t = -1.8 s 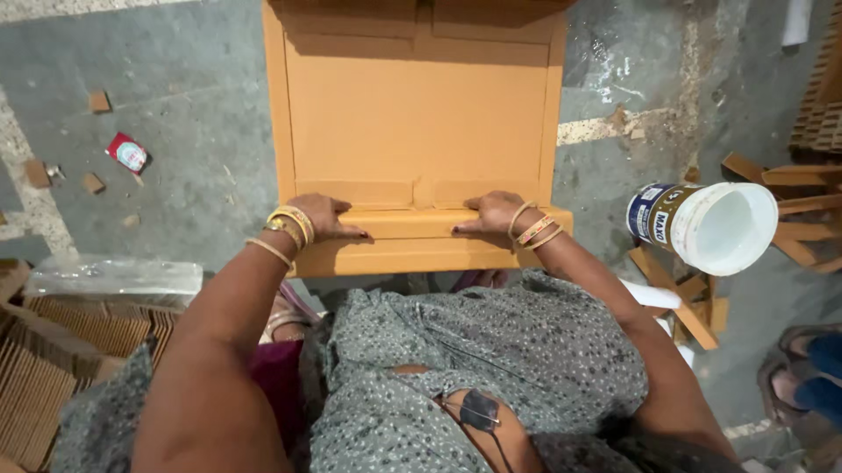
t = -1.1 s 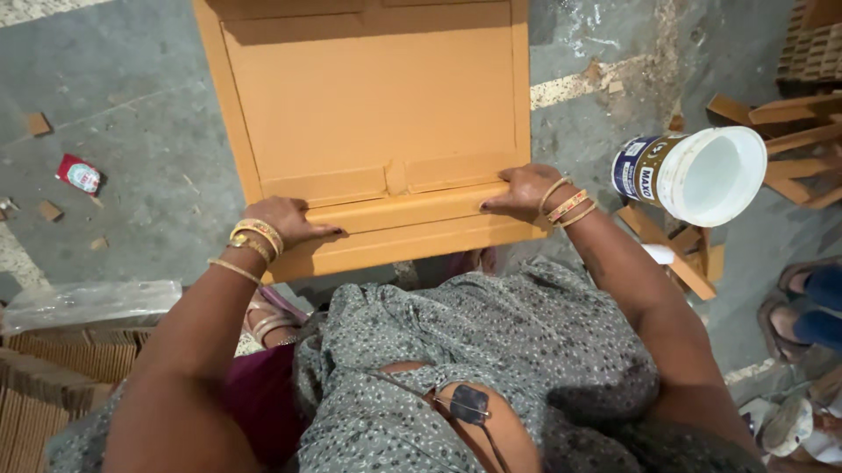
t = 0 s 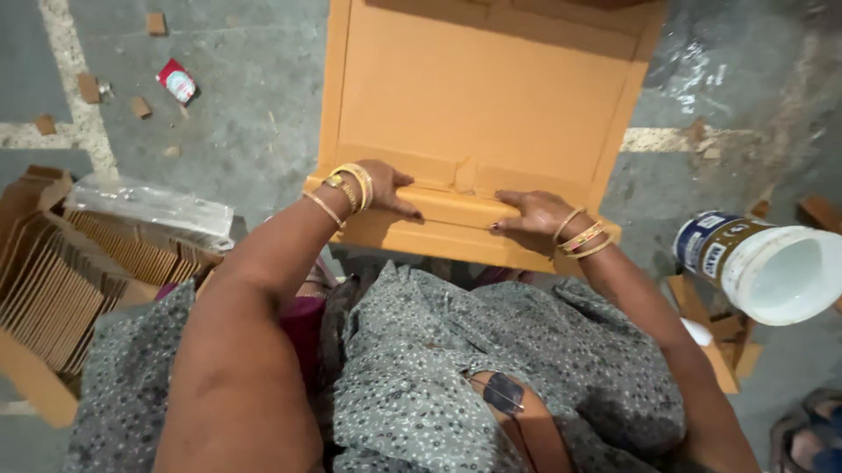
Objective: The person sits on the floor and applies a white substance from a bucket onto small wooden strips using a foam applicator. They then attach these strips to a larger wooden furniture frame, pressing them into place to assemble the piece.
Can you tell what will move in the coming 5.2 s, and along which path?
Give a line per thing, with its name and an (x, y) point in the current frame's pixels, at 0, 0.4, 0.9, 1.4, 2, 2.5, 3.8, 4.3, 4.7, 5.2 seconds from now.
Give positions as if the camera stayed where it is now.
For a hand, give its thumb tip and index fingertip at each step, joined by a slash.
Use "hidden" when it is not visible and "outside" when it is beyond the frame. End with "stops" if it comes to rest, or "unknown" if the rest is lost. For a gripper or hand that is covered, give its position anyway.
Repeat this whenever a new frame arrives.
left hand: (416, 220)/(405, 178) (407, 123)/(393, 108) (435, 5)/(431, 8) (426, 4)/(417, 17) (411, 4)/(407, 14) (402, 13)/(404, 24) (527, 80)/(519, 20) (532, 89)/(524, 29) (473, 42)/(457, 44) outside
right hand: (498, 231)/(502, 198) (522, 128)/(520, 124) (542, 17)/(535, 12) (534, 14)/(530, 19) (518, 2)/outside (595, 27)/(608, 37) (566, 66)/(588, 68) (563, 32)/(560, 33) (565, 29)/(561, 26) (568, 17)/(562, 22)

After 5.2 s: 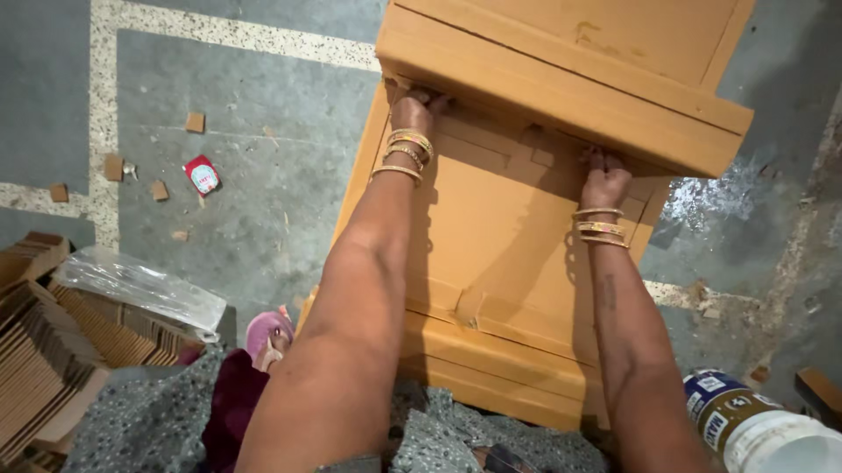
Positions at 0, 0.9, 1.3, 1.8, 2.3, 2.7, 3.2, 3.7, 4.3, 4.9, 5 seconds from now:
left hand: (431, 92)/(429, 96) (439, 105)/(436, 100) (442, 135)/(425, 129) (452, 143)/(440, 106) (363, 247)/(346, 247) (406, 281)/(379, 279) (457, 282)/(427, 267) (372, 269)/(340, 260) (364, 275)/(326, 273) (361, 270)/(324, 257) (362, 261)/(330, 234)
right hand: (595, 151)/(588, 153) (493, 123)/(491, 115) (567, 143)/(555, 136) (565, 140)/(557, 138) (568, 302)/(568, 301) (522, 311)/(524, 307) (512, 321)/(508, 299) (554, 338)/(556, 329) (547, 355)/(557, 348) (550, 347)/(561, 337) (553, 338)/(567, 324)

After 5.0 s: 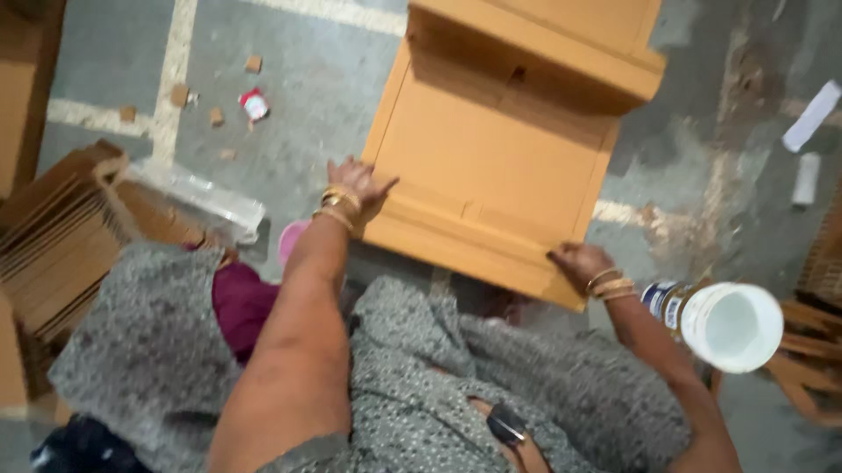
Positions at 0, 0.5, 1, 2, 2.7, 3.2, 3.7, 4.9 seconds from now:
left hand: (397, 182)/(370, 167) (329, 141)/(342, 172) (365, 184)/(354, 186) (347, 204)/(352, 194) (363, 177)/(360, 187) (319, 182)/(315, 182) (458, 269)/(454, 281) (459, 277)/(459, 286)
right hand: (550, 255)/(561, 252) (600, 244)/(582, 243) (592, 239)/(574, 243) (585, 260)/(572, 264) (594, 263)/(607, 253) (585, 257)/(609, 245) (560, 257)/(581, 238) (557, 261)/(576, 241)

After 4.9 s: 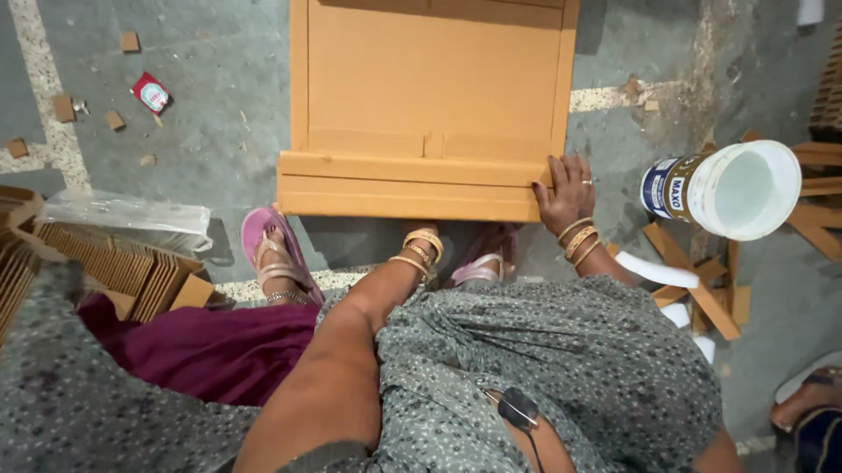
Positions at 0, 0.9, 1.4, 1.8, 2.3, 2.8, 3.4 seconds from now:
left hand: (442, 223)/(445, 231) (443, 216)/(446, 224) (442, 221)/(442, 228) (444, 217)/(445, 223) (393, 240)/(394, 232) (292, 164)/(286, 161) (286, 167)/(281, 162)
right hand: (536, 184)/(552, 157) (532, 188)/(548, 163) (535, 186)/(551, 161) (537, 183)/(551, 159) (537, 192)/(550, 170) (571, 179)/(573, 167) (574, 175)/(570, 162)

